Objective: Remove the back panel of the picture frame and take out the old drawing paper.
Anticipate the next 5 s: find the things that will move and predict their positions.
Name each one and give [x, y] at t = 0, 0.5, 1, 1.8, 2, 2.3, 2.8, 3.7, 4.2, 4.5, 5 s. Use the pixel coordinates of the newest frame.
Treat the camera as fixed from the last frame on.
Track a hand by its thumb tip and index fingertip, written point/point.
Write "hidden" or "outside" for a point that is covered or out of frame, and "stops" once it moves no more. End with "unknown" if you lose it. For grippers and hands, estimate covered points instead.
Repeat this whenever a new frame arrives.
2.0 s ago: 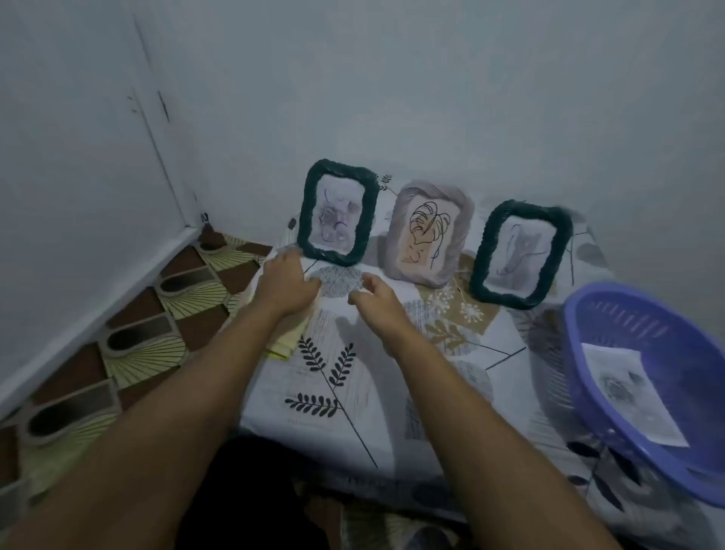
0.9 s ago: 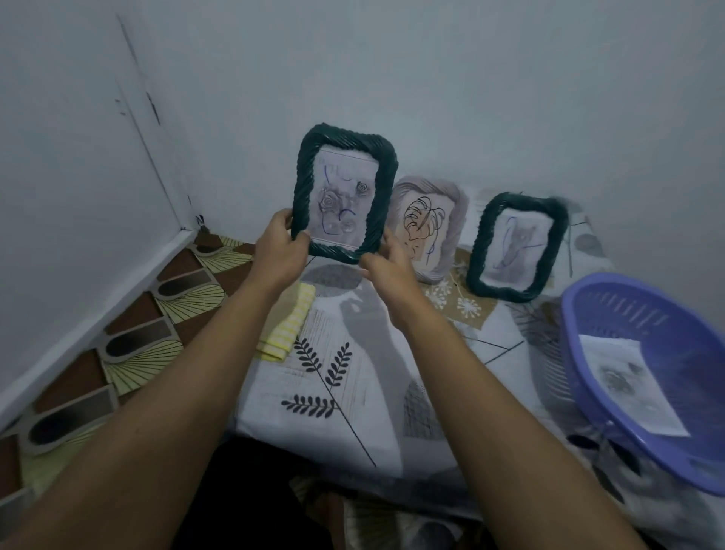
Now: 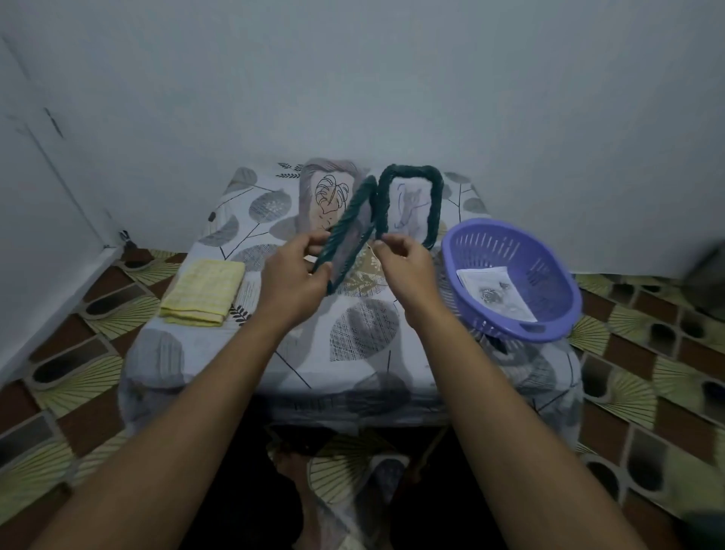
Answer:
green picture frame: [346, 235] [358, 251] [359, 274] [336, 295] [340, 288] [348, 296] [352, 313] stops
brown cardboard back panel: hidden [356, 252] [358, 273] [336, 294] [340, 288] [348, 296] [352, 312] stops
left hand: [327, 261]/[329, 237] [339, 297]/[354, 275] [320, 251]/[324, 275] [312, 280]/[303, 291] [331, 291]/[304, 283] [340, 300]/[310, 284] [347, 317]/[318, 305] [328, 272]/[321, 266] [331, 277]/[325, 271] [335, 269]/[329, 273] [338, 264]/[328, 274]
right hand: [374, 242]/[377, 240] [372, 254]/[373, 264] [387, 268]/[383, 269] [366, 278]/[370, 279] [356, 294]/[371, 276] [352, 303]/[383, 283] [363, 318]/[390, 299] [363, 315]/[368, 286] stops

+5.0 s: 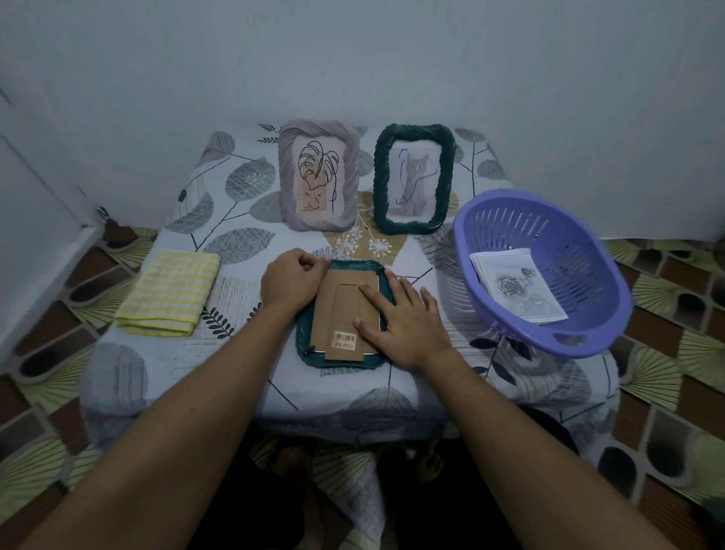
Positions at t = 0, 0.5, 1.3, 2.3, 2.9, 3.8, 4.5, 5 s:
left hand: [329, 254]/[318, 264] [332, 320]/[299, 275] [333, 321]/[301, 275] [335, 322]/[303, 277] [311, 325]/[321, 317] [326, 371]/[321, 362] [332, 318]/[301, 280] [332, 316]/[301, 280]
right hand: [359, 316]/[364, 279] [358, 317]/[364, 281] [372, 261]/[383, 271] [358, 315]/[358, 287] [359, 322]/[353, 294] [360, 321]/[354, 293] [358, 321]/[352, 295] [376, 340]/[398, 307]

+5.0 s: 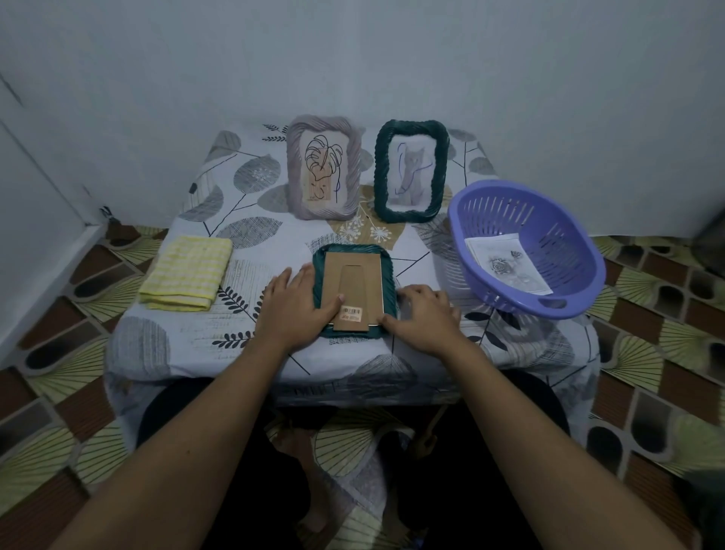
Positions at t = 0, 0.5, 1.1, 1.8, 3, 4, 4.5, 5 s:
brown cardboard back panel: [352, 290] [352, 290] [352, 290] [357, 289] [291, 268] [266, 291] stops
left hand: [339, 292]/[309, 261] [340, 292]/[311, 261] [340, 292]/[313, 261] [347, 291]/[326, 282] [282, 272]/[264, 268] [322, 284]/[322, 279] [361, 282]/[338, 258] [360, 282]/[338, 254]
right hand: [379, 313]/[399, 285] [380, 313]/[395, 292] [390, 310]/[397, 282] [386, 300]/[385, 287] [323, 270]/[320, 262] [381, 285]/[367, 268] [385, 295]/[386, 272] [384, 296]/[387, 271]

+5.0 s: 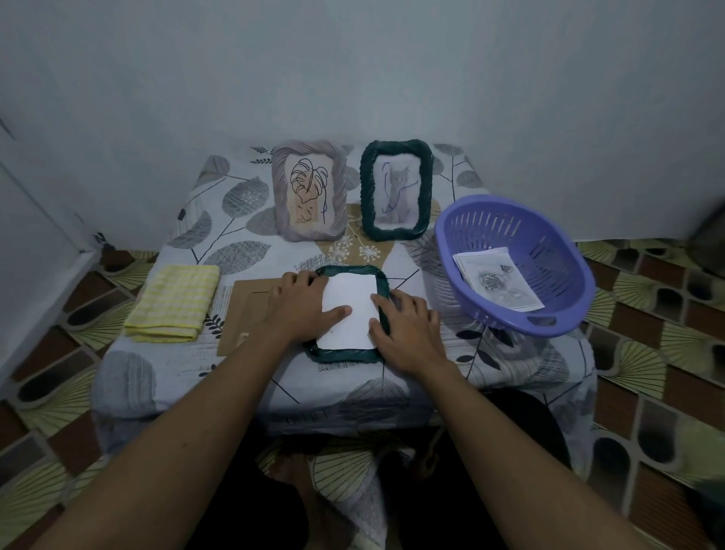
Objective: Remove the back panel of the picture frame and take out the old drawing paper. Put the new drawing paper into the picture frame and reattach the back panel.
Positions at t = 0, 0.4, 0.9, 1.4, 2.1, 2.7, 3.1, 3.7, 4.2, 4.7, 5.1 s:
drawing paper with gray sketch and blue scribbles: [348, 310] [351, 304] [394, 279] [442, 289] [448, 302] stops
drawing paper with gray sketch: [497, 280] [497, 280] [497, 280] [497, 280] [497, 280] [494, 270] [488, 267] [441, 223] [338, 275] [340, 309] [339, 313]
left hand: [349, 304]/[326, 276] [336, 288]/[342, 257] [363, 267]/[364, 239] [412, 278]/[405, 256] [419, 268]/[418, 259] [446, 261]/[440, 260] [449, 262]/[437, 260] [391, 262]/[396, 266] [326, 286]/[325, 278] [328, 308]/[316, 295] [325, 302]/[320, 284]
right hand: [373, 318]/[376, 291] [375, 319]/[374, 293] [456, 273]/[460, 245] [465, 274]/[465, 279] [463, 270]/[463, 292] [488, 297]/[496, 288] [483, 295]/[499, 285] [443, 242]/[444, 242] [350, 282]/[359, 260] [366, 311]/[376, 295] [369, 314]/[373, 288]

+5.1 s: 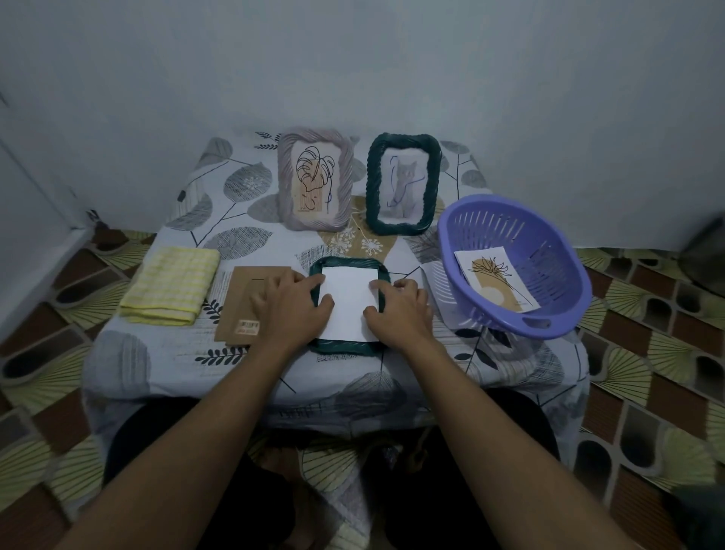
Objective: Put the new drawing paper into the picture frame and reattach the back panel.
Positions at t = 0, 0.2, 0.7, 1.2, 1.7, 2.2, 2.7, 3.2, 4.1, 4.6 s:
brown cardboard back panel: [252, 304] [252, 304] [252, 304] [258, 303] [255, 303] [270, 269] [345, 278] [350, 299] [349, 303] [348, 304]
drawing paper with gray sketch: [347, 304] [347, 303] [349, 303] [327, 320] [327, 320] [327, 320] [327, 320] hidden hidden hidden
left hand: [326, 293]/[322, 274] [326, 292]/[323, 276] [326, 286]/[321, 271] [253, 303]/[241, 295] [235, 303]/[226, 303] [238, 276]/[237, 267] [322, 284]/[312, 279] [334, 295]/[324, 295] [328, 299]/[317, 293] [331, 308]/[320, 290]
right hand: [370, 307]/[375, 282] [371, 306]/[374, 282] [370, 302]/[373, 277] [287, 312]/[285, 301] [281, 323]/[283, 316] [304, 288]/[303, 272] [374, 287]/[375, 280] [374, 306]/[381, 300] [376, 307]/[381, 299] [374, 311]/[382, 291]

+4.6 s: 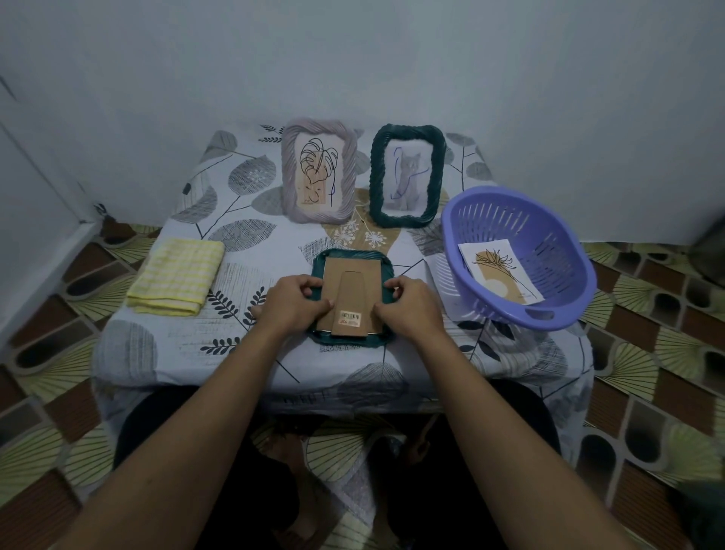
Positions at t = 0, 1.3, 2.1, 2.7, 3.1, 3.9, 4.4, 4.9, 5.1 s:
left hand: [335, 300]/[323, 282] [324, 257]/[323, 254] [330, 257]/[327, 254] [322, 254]/[329, 254] [330, 282]/[310, 260] [343, 294]/[311, 260] stops
right hand: [377, 303]/[385, 283] [358, 289]/[360, 265] [357, 289]/[360, 265] [356, 290]/[360, 265] [356, 289]/[358, 265] [376, 272]/[387, 254] [375, 273]/[387, 257] [376, 273]/[384, 257] [373, 282]/[381, 258]

